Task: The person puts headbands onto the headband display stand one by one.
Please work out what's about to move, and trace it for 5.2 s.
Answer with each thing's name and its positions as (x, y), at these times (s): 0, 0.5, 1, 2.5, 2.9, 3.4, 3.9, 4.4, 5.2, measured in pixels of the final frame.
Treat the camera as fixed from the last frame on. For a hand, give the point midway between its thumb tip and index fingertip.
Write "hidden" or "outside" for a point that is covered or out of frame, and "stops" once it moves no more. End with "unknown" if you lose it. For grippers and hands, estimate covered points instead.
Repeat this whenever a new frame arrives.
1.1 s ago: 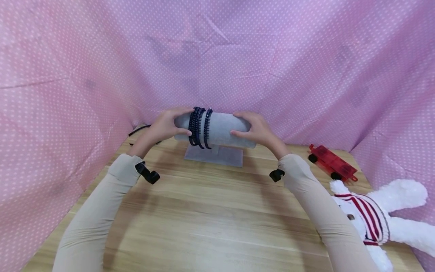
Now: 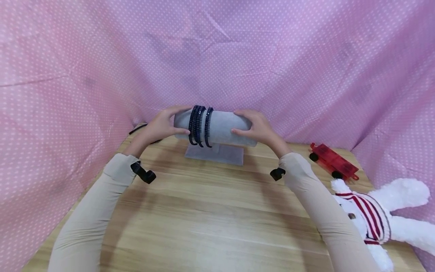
black toothed headband: (143, 125) (143, 125) (143, 125) (143, 125) (143, 125) (143, 125) (143, 125) (164, 131) (165, 131)
left hand: (188, 120) (193, 119) (192, 119) (161, 124) (151, 132) (151, 138) (155, 140) (159, 144) (152, 139)

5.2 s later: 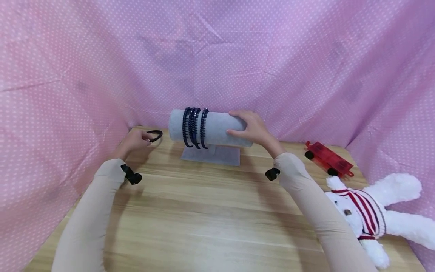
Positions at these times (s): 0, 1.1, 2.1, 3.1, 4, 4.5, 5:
black toothed headband: (160, 133) (149, 129) (153, 118) (163, 113) (170, 119) (171, 122) (172, 124)
left hand: (148, 142) (132, 132) (134, 130) (155, 126) (164, 126) (166, 127) (169, 120)

